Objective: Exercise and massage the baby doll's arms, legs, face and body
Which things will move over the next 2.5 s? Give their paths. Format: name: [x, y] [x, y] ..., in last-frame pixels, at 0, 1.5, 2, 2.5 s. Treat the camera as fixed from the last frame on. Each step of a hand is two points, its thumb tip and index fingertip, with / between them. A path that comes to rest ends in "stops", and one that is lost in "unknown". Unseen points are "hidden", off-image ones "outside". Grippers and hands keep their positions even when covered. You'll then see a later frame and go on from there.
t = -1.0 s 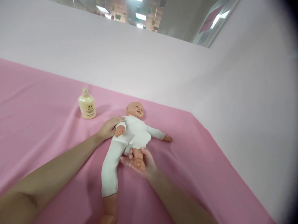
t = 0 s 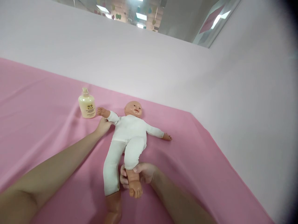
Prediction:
left hand: [116, 122]/[117, 116] [117, 122]/[118, 117] [115, 115]/[113, 114] [119, 121]/[122, 118]
right hand: [135, 171]/[127, 175] [146, 152]/[137, 159] [146, 196]/[134, 196] [164, 172]/[154, 184]

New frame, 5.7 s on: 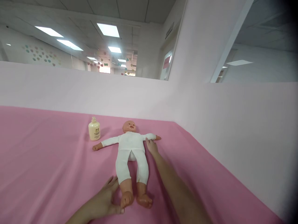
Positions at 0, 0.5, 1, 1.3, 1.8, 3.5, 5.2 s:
right hand: [147, 138]/[145, 140] [149, 135]/[147, 134] [143, 138]/[144, 135] [141, 141]/[138, 137] [141, 140]/[141, 135] [141, 139]/[140, 135] [140, 141]/[139, 136]

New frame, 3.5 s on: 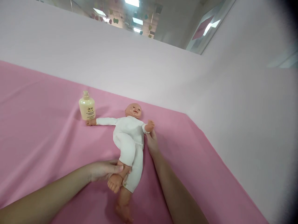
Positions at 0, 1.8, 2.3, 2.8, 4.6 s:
left hand: [123, 171]/[128, 174] [121, 142]/[126, 152] [111, 210]/[121, 202] unknown

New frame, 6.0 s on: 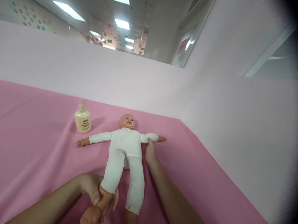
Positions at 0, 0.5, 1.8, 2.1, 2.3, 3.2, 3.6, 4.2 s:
left hand: [96, 201]/[114, 200] [106, 148]/[110, 165] [92, 202]/[110, 210] [97, 175]/[107, 196] [103, 153]/[113, 170] [111, 151]/[125, 164] [116, 156]/[122, 169] [118, 157]/[121, 156]
right hand: [148, 138]/[149, 134] [139, 139]/[139, 133] [148, 137]/[161, 133] [145, 137]/[155, 131] [142, 139]/[145, 130] [153, 134]/[159, 130] [158, 136]/[159, 133] [160, 134]/[154, 136]

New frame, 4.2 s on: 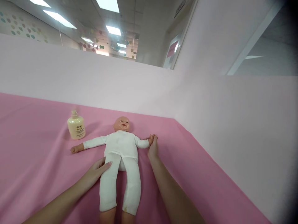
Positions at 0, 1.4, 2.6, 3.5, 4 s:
left hand: [113, 160]/[117, 159] [102, 153]/[102, 145] [91, 134]/[90, 131] [89, 134]/[86, 134] [95, 133]/[95, 130]
right hand: [154, 134]/[149, 137] [153, 136]/[151, 137] [151, 136]/[155, 136] [151, 135]/[152, 136] [150, 136]/[155, 138]

